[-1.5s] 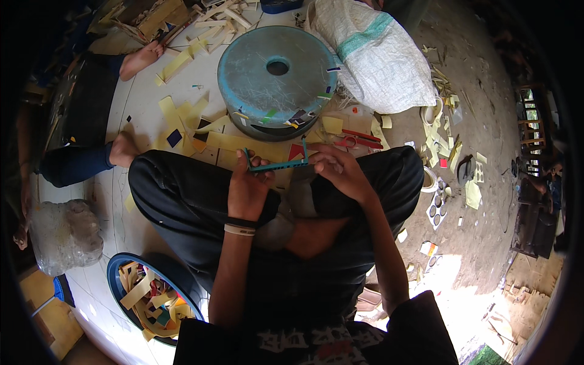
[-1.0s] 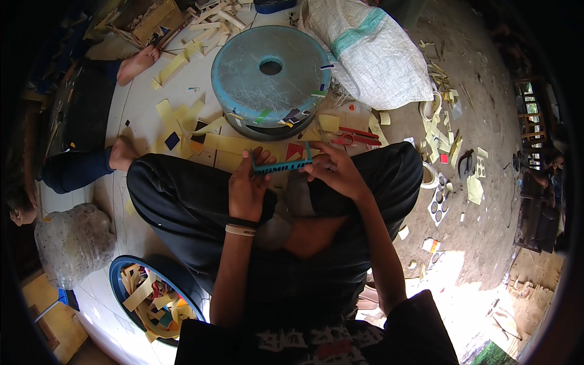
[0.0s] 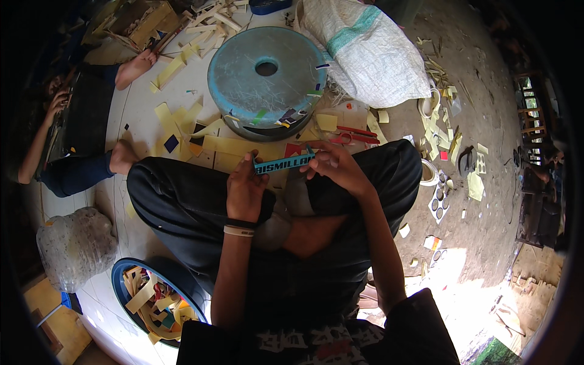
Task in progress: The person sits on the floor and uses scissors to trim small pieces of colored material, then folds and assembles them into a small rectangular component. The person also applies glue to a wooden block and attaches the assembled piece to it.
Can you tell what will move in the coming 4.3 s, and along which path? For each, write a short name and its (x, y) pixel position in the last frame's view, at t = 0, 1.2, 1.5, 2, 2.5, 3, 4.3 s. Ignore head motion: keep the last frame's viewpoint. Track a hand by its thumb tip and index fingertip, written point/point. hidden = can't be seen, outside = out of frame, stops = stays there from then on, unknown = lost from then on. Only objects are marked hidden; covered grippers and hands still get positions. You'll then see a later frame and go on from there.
teal BISMILLAH bumper piece: (284, 164) (275, 161) (180, 146) (123, 200) (132, 209) hidden hidden
left hand: (244, 157)/(254, 151) (233, 160)/(241, 151) (150, 174)/(151, 161) (101, 233)/(102, 222) (109, 240)/(110, 228) (129, 317)/(126, 310) (174, 99)/(165, 86)
right hand: (310, 161)/(303, 147) (316, 155)/(305, 151) (314, 161)/(305, 158) (312, 168)/(306, 166) (313, 167)/(307, 166) (310, 169)/(306, 167) (306, 162)/(302, 158)

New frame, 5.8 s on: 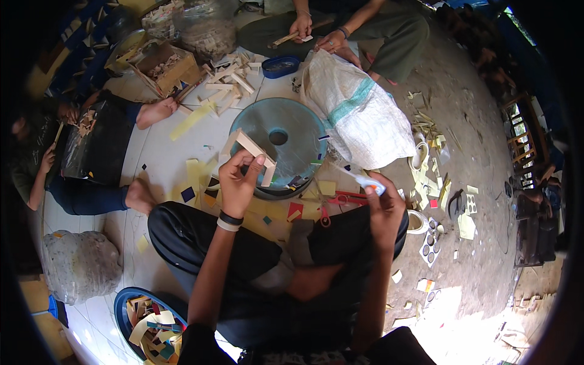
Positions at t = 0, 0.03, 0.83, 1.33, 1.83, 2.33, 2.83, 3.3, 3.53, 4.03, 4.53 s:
U-shaped bare wooden piece: (253, 149) (253, 149) (271, 159) (272, 159) (272, 159) (271, 158) (270, 153) stops
small glue bottle with thin nozzle: (370, 184) (365, 184) (309, 182) (309, 181) (309, 181) (308, 181) (312, 163) (298, 148) (299, 149) (302, 148) (345, 152)
left hand: (264, 158)/(262, 156) (264, 158)/(263, 156) (273, 162)/(271, 158) (274, 162)/(272, 156) (274, 161)/(271, 158) (273, 161)/(271, 158) (272, 163)/(261, 138) (274, 166)/(262, 137) (275, 166)/(264, 138) (274, 165)/(265, 139) (275, 163)/(271, 147)
right hand: (365, 188)/(371, 175) (361, 189)/(367, 175) (312, 186)/(313, 175) (313, 186)/(312, 173) unknown

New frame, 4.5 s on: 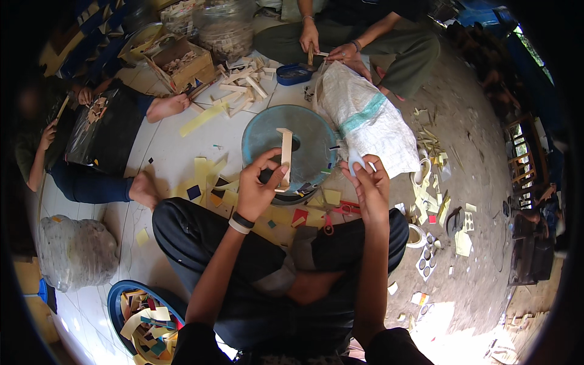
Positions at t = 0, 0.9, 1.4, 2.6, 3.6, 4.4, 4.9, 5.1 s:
U-shaped bare wooden piece: (286, 157) (281, 164) (281, 166) (277, 168) (273, 172) stops
small glue bottle with thin nozzle: (356, 162) (350, 188) (352, 185) stops
red utility knife: (350, 207) (350, 207) (350, 207) (352, 210) (329, 192) (320, 183) (325, 186) (320, 183)
left hand: (286, 168)/(283, 153) (280, 170)/(278, 159) (280, 172)/(278, 160) (278, 176)/(276, 166) (276, 180)/(273, 172) stops
right hand: (355, 165)/(358, 155) (344, 191)/(347, 184) (347, 194)/(350, 187) (345, 212)/(347, 206) (291, 218)/(301, 199) (287, 219)/(297, 204) (290, 215)/(298, 209) (288, 220)/(297, 209)

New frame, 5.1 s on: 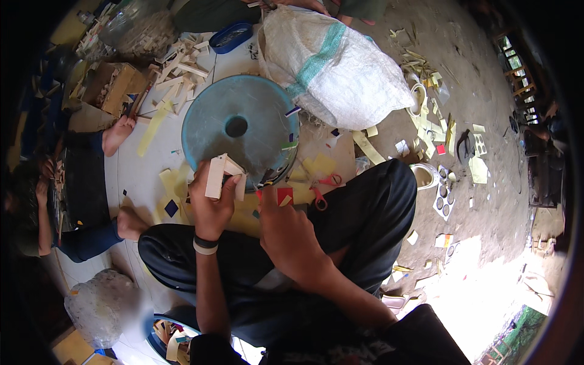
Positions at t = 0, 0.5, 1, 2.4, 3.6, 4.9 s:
U-shaped bare wooden piece: (229, 170) (231, 167) (223, 161) (212, 167) (209, 164) (221, 177)
red utility knife: (260, 195) (261, 197) (284, 203) (283, 196) (297, 221) (262, 203)
left hand: (235, 178)/(228, 167) (236, 176)/(229, 165) (240, 176)/(234, 169) (222, 180)/(216, 167) (231, 182)/(219, 178) (242, 188)/(236, 180)
right hand: (265, 216)/(271, 201) (263, 226)/(269, 200) (286, 214)/(294, 199) (289, 204)/(297, 195) (301, 233)/(296, 218) (268, 233)/(265, 195)

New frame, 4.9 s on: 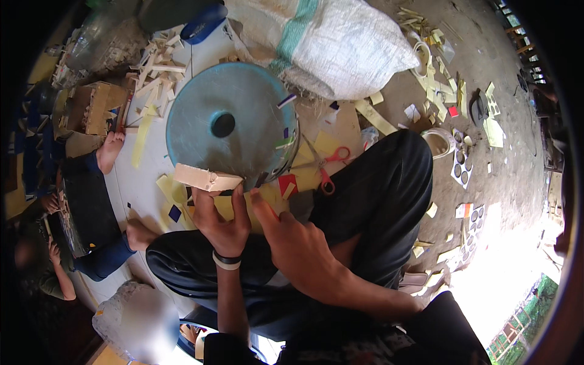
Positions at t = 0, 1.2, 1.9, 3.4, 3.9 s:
U-shaped bare wooden piece: (210, 180) (209, 160) (204, 252) (206, 290) (233, 275)
red utility knife: (258, 201) (267, 202) (277, 270) (325, 264) (321, 244)
left hand: (235, 187)/(226, 181) (231, 180)/(221, 174) (213, 252)/(210, 239) (205, 291)/(212, 280) (259, 292)/(245, 267)
right hand: (271, 232)/(259, 193) (277, 230)/(269, 195) (273, 274)/(257, 257) (290, 285)/(285, 246) (275, 265)/(275, 250)

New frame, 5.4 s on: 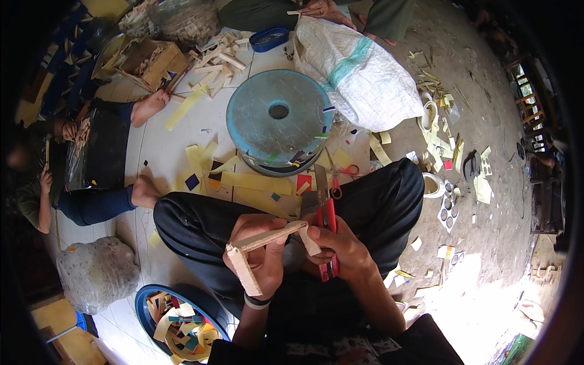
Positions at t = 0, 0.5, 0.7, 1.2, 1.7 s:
U-shaped bare wooden piece: (268, 238) (258, 199) (259, 195) (279, 196) (263, 209)
red utility knife: (328, 222) (335, 203) (313, 224) (300, 233) (310, 198)
left hand: (284, 230)/(275, 222) (268, 209)/(256, 202) (267, 209)/(257, 206) (269, 211)/(261, 209) (256, 206)/(243, 206)
right hand: (310, 225)/(299, 231) (327, 202)/(308, 206) (310, 227)/(298, 231) (312, 229)/(300, 239) (313, 208)/(305, 215)

